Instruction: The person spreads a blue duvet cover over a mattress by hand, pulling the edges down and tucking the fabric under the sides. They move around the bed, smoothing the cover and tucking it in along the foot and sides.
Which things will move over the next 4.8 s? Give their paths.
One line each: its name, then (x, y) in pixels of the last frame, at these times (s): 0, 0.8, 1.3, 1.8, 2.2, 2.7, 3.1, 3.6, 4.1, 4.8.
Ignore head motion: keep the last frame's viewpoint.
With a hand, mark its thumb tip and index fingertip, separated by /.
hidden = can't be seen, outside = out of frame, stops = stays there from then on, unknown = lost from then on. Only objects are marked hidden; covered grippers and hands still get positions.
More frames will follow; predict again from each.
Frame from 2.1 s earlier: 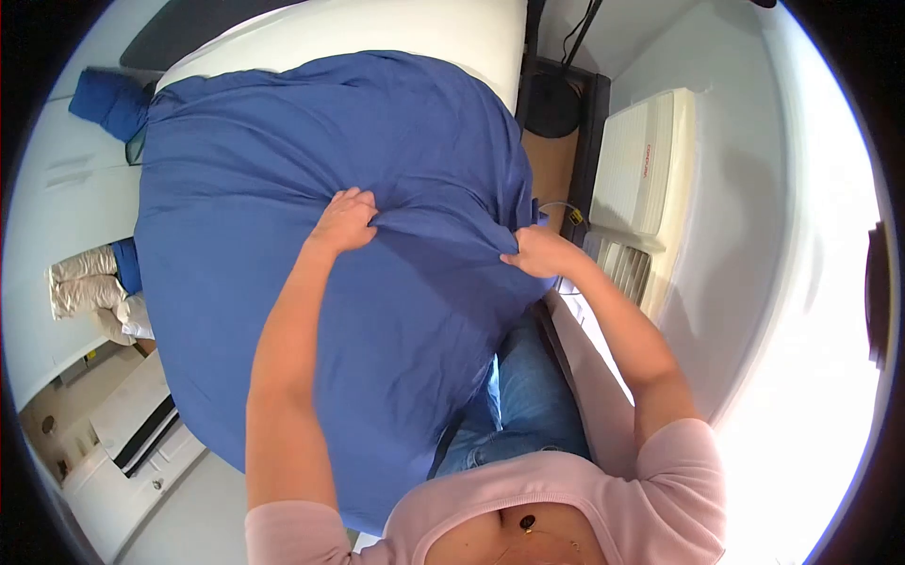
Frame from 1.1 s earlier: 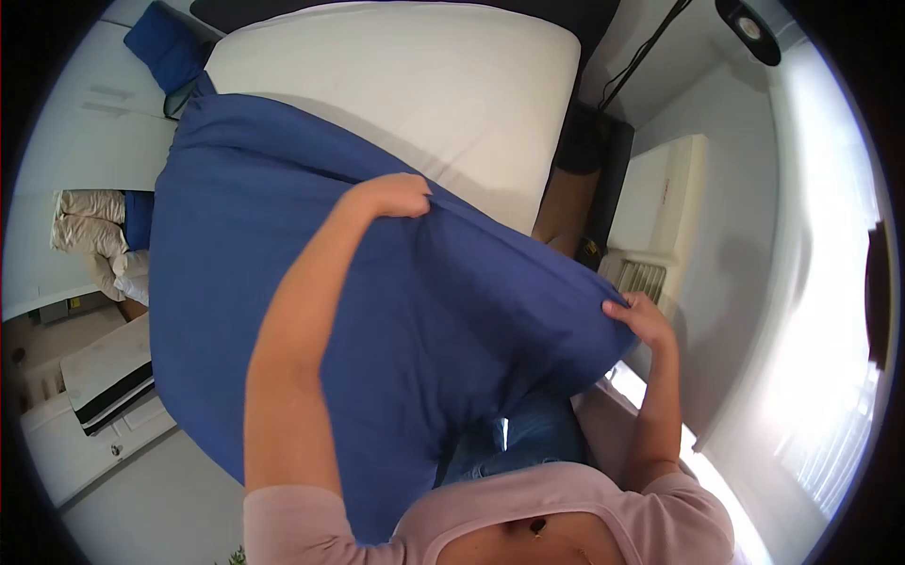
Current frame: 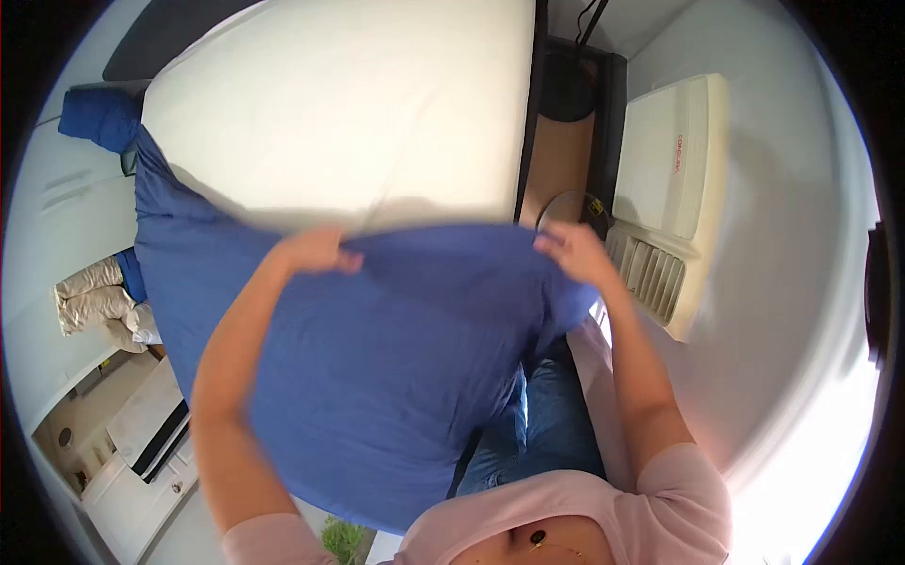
blue duvet cover: (328, 353) (368, 350) (310, 339) (292, 381) (302, 399) (280, 378) (277, 386) (336, 447) (350, 492) (323, 459)
left hand: (352, 267)/(343, 259) (417, 275)/(405, 260) (440, 234)/(417, 225) (492, 431)/(485, 405) (449, 436)/(445, 431) (478, 458)/(473, 440) (482, 474)/(482, 463) (447, 513)/(453, 505) (433, 524)/(439, 517) (436, 541)/(451, 531)
right hand: (531, 253)/(540, 249) (526, 304)/(543, 306) (548, 238)/(548, 233) (427, 273)/(423, 235) (468, 249)/(492, 230) (531, 213)/(545, 194) (450, 332)/(427, 304) (466, 451)/(453, 426) (383, 502)/(368, 495) (409, 507)/(402, 489)

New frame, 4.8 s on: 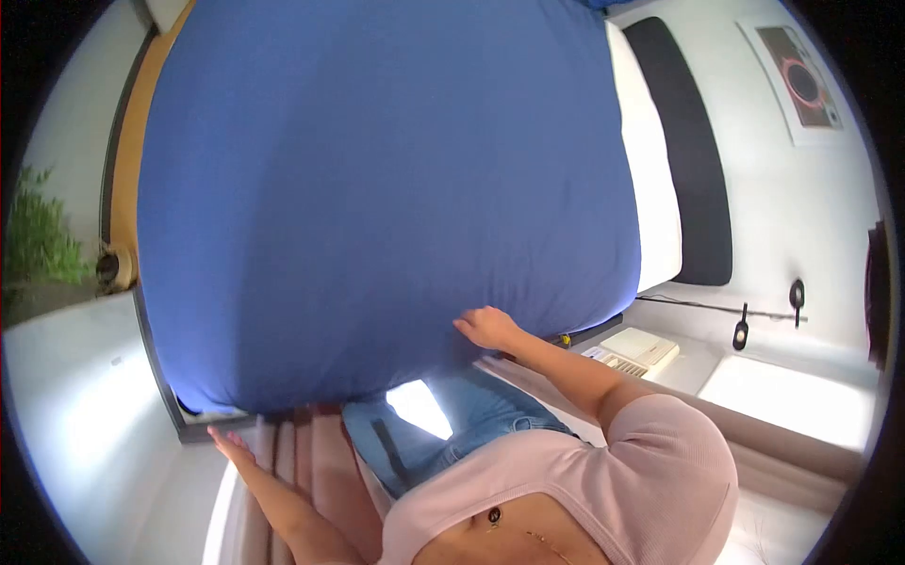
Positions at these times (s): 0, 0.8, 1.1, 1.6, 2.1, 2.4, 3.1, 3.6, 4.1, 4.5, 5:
blue duvet cover: (403, 177) (402, 127) stops
left hand: (209, 427)/(219, 431) (183, 430)/(182, 434) (198, 518)/(191, 518) (131, 466)/(128, 455) (54, 265)/(60, 247) (77, 88)/(87, 78) unknown
right hand: (462, 336)/(463, 313) (197, 359)/(192, 302) (196, 360)/(194, 300) (204, 359)/(194, 290) (206, 315)/(206, 284) (199, 323)/(208, 292) outside/(221, 3) outside/(226, 10) outside unknown

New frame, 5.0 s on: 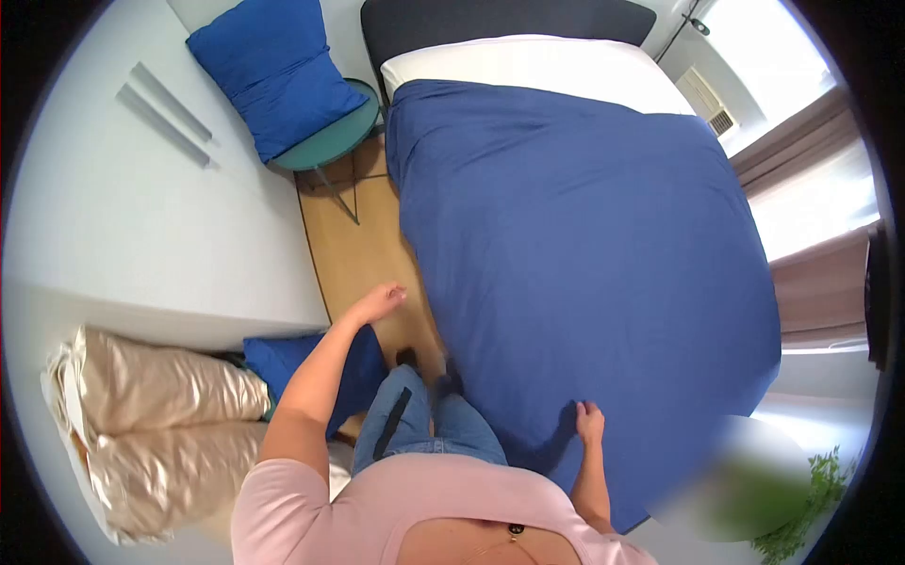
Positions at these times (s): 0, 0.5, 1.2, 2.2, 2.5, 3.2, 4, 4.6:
blue duvet cover: (594, 261) (539, 158) (565, 150) (608, 163) (584, 151) (609, 186) (635, 253) (623, 252)
left hand: (404, 295)/(404, 288) (418, 138)/(406, 130) (407, 245)/(419, 252) (384, 206)/(383, 214) (361, 200)/(371, 212) (416, 147)/(414, 145) (463, 158)/(466, 166) (488, 176)/(480, 172)
right hand: (575, 405)/(584, 405) (454, 168)/(455, 145) (472, 173)/(477, 161) (513, 233)/(517, 237) (454, 155)/(456, 161) (481, 207)/(503, 204) (509, 343)/(512, 361) (472, 315)/(464, 321)

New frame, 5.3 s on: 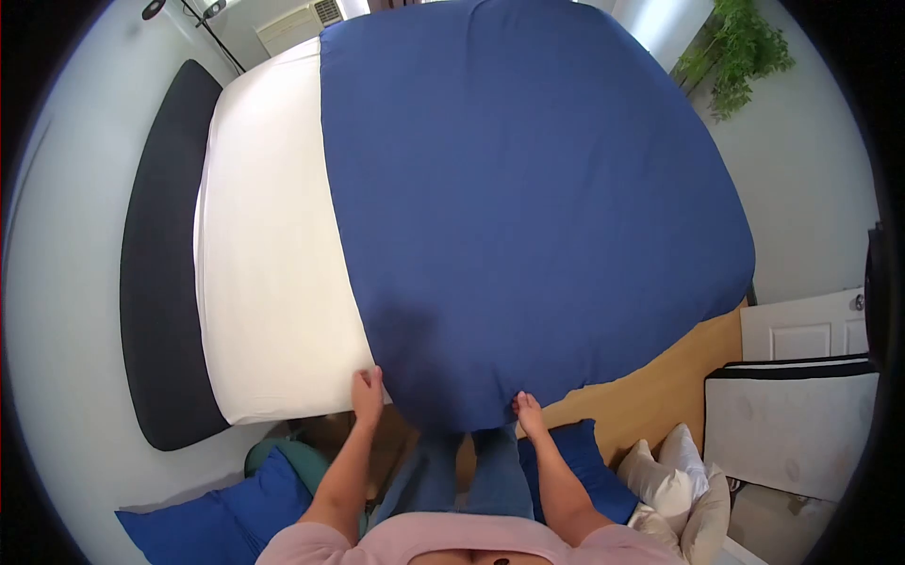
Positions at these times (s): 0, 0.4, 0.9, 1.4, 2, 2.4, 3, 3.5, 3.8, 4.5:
blue duvet cover: (523, 191) (525, 192) (531, 217) (514, 231) (512, 193) (504, 193) (510, 180) (537, 159) (547, 152) (552, 162)
left hand: (384, 369)/(369, 371) (421, 378)/(414, 369) (385, 402)/(387, 391) (383, 413)/(382, 407) (395, 378)/(376, 377) (389, 398)/(398, 394) (435, 299)/(422, 271) (436, 301)/(413, 274) (464, 226)/(452, 205) (622, 309)/(632, 285)
right hand: (522, 389)/(518, 403) (560, 389)/(551, 392) (579, 436)/(563, 427) (552, 455)/(545, 471) (514, 330)/(531, 312) (458, 345)/(474, 317) (474, 308)/(482, 284) (612, 244)/(627, 226) (638, 260)/(656, 246) (638, 263)/(655, 249)

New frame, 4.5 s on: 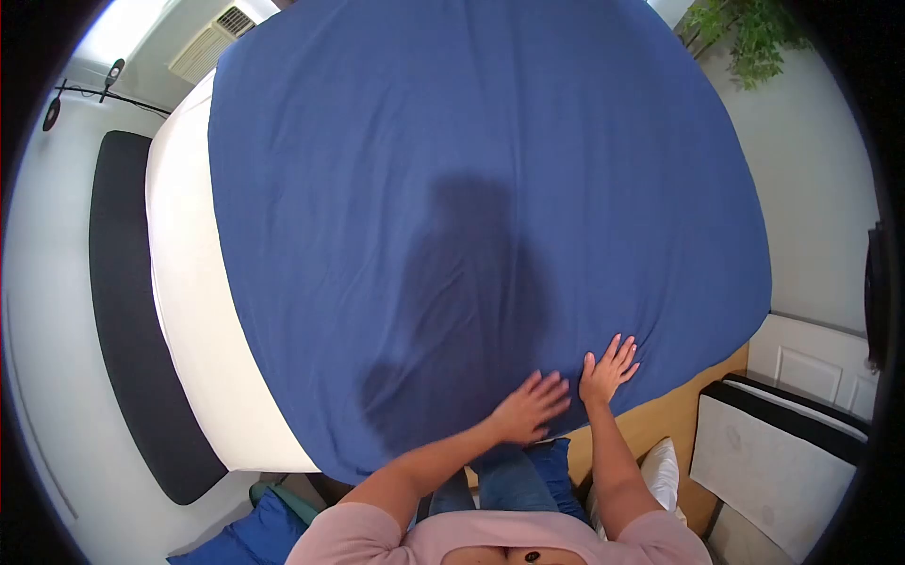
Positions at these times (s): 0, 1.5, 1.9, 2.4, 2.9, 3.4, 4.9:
blue duvet cover: (481, 212) (384, 336) (356, 335) (351, 349) (421, 325) (450, 305) (695, 216)
left hand: (545, 431)/(565, 403) (341, 476)/(327, 471) (346, 485)/(356, 474) (323, 485)/(314, 482) (331, 482)/(316, 476) (332, 464)/(308, 464) (682, 359)/(673, 337)
right hand: (592, 353)/(621, 335) (559, 487)/(570, 473) (569, 497)/(578, 484) (583, 506)/(592, 492) (536, 521)/(546, 505) (588, 485)/(594, 476) (749, 322)/(730, 322)

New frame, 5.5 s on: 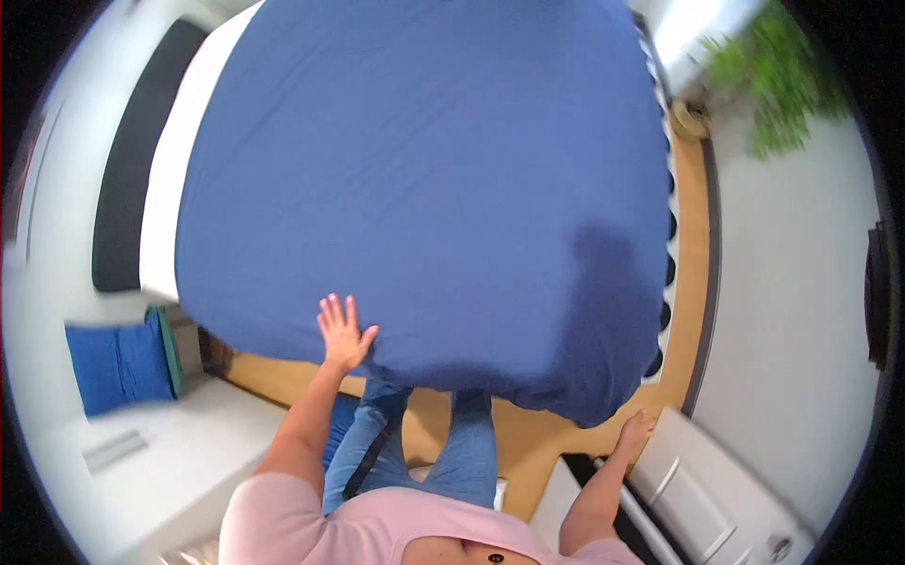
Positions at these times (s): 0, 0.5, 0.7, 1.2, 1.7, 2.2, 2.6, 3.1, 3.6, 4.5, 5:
blue duvet cover: (438, 184) (280, 227) (277, 240) (237, 268) (255, 286) (289, 269) (268, 257) (280, 254) (245, 304) (242, 300) (224, 290)
left hand: (370, 328)/(343, 299) (289, 369)/(281, 345) (229, 374)/(223, 361) (221, 339)/(220, 335) (225, 315)/(231, 308) (224, 335)/(226, 333) (204, 313)/(213, 301) (213, 306)/(213, 303) (187, 324)/(194, 318) (201, 293)/(196, 287) (181, 309)/(177, 307)
right hand: (639, 411)/(649, 418) (333, 329)/(333, 296) (329, 317)/(339, 293) (292, 264)/(299, 245) (293, 263)/(298, 247) (268, 327)/(267, 317) (406, 355)/(413, 345) (419, 367)/(421, 352) (394, 393)/(401, 369) (381, 377)/(393, 382) (249, 265)/(250, 253)

